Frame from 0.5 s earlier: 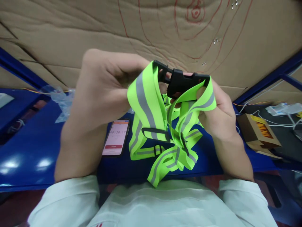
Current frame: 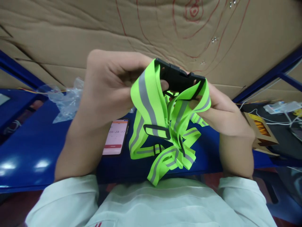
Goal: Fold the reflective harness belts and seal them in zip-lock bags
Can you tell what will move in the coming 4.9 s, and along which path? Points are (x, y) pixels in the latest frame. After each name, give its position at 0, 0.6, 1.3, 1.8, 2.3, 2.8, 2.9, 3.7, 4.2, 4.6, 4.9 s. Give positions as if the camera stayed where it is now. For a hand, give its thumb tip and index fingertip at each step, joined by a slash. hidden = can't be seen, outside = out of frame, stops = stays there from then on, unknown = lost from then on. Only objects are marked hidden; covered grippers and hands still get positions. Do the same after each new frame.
neon green reflective harness belt: (170, 120) (163, 103) (164, 106) (167, 110) (163, 100) (161, 96) (159, 97) (168, 112) (182, 105) (183, 109) (185, 110)
left hand: (178, 94)/(170, 79) (152, 64)/(148, 51) (168, 73)/(151, 66) (171, 80)/(163, 74) (162, 63)/(150, 60) (156, 61)/(138, 50) unknown
right hand: (194, 107)/(182, 83) (202, 66)/(186, 88) (180, 83)/(175, 87) (178, 83)/(177, 92) (180, 91)/(174, 61) (196, 84)/(183, 64) (188, 88)/(173, 68) (181, 102)/(179, 85) (201, 77)/(206, 88) (188, 69)/(196, 81) (180, 63)/(192, 78)

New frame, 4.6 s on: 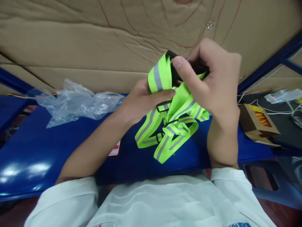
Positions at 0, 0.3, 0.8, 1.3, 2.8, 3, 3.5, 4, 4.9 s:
neon green reflective harness belt: (176, 106) (178, 107) (182, 99) (186, 98) (191, 100) (183, 108) (184, 109) (179, 100) (182, 104)
left hand: (178, 92)/(178, 84) (179, 93)/(177, 80) (191, 107)/(191, 90) (197, 121)/(195, 107) (192, 128)/(193, 119) (192, 125)/(192, 122) (184, 134)/(192, 127) (181, 108)/(186, 88) (196, 114)/(195, 100)
right hand: (176, 60)/(188, 74) (166, 53)/(183, 70) (182, 41)/(201, 71) (195, 34)/(211, 68) (205, 48)/(203, 70) (180, 71)/(179, 73) (183, 81)/(173, 72) (191, 71)/(171, 63) (178, 63)/(180, 79)

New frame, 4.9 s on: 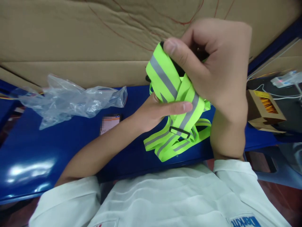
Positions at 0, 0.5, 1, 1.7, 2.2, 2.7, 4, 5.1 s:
neon green reflective harness belt: (179, 95) (182, 103) (168, 98) (166, 85) (165, 94) (175, 87) (167, 90) (161, 98)
left hand: (197, 105)/(195, 89) (192, 122)/(197, 106) (187, 115)/(180, 108) (183, 108)/(180, 93) (183, 111)/(183, 98) (186, 123)/(185, 117) (172, 132)/(178, 120) (175, 111)/(177, 91)
right hand: (169, 35)/(175, 62) (172, 49)/(182, 75) (158, 111)/(158, 92) (154, 93)/(154, 79) (154, 88)/(165, 90) (170, 50)/(158, 65) (166, 71)/(154, 66) (151, 90)/(151, 85)

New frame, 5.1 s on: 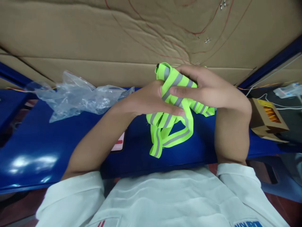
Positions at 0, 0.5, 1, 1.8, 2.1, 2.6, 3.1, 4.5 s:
neon green reflective harness belt: (174, 100) (180, 90) (178, 88) (185, 86) (184, 84) (191, 80) (190, 90) (197, 62)
left hand: (186, 113)/(188, 95) (189, 111)/(192, 96) (197, 99)/(192, 89) unknown
right hand: (167, 92)/(165, 87) (183, 67)/(177, 71) (175, 62)/(178, 56) (185, 62)/(185, 56) (187, 58)/(187, 57) (195, 55)/(191, 50) (191, 58)/(189, 56) (203, 38)/(209, 37)

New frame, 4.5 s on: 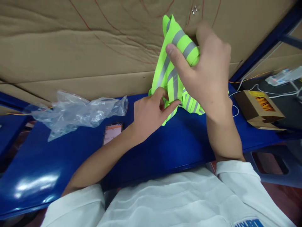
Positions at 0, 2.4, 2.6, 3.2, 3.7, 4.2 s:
neon green reflective harness belt: (172, 66) (235, 49) (221, 49) (175, 81) (177, 77) (171, 84)
left hand: (180, 103)/(165, 106) (166, 109)/(162, 94) (166, 98)/(161, 94) (180, 104)/(171, 103) (177, 99)/(162, 90) unknown

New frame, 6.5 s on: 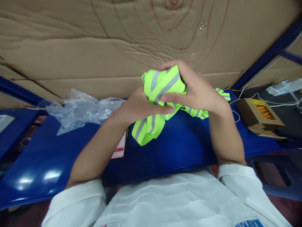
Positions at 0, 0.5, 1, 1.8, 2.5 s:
neon green reflective harness belt: (160, 90) (157, 86) (163, 78) (160, 77) (160, 83)
left hand: (174, 109)/(171, 95) (173, 97)/(166, 96) (175, 95)/(174, 95) (177, 97)/(168, 95) (174, 98)/(167, 109)
right hand: (159, 101)/(158, 71) (154, 73)/(163, 73) (174, 48)/(172, 49) (177, 57)/(176, 39) (173, 96)/(163, 53)

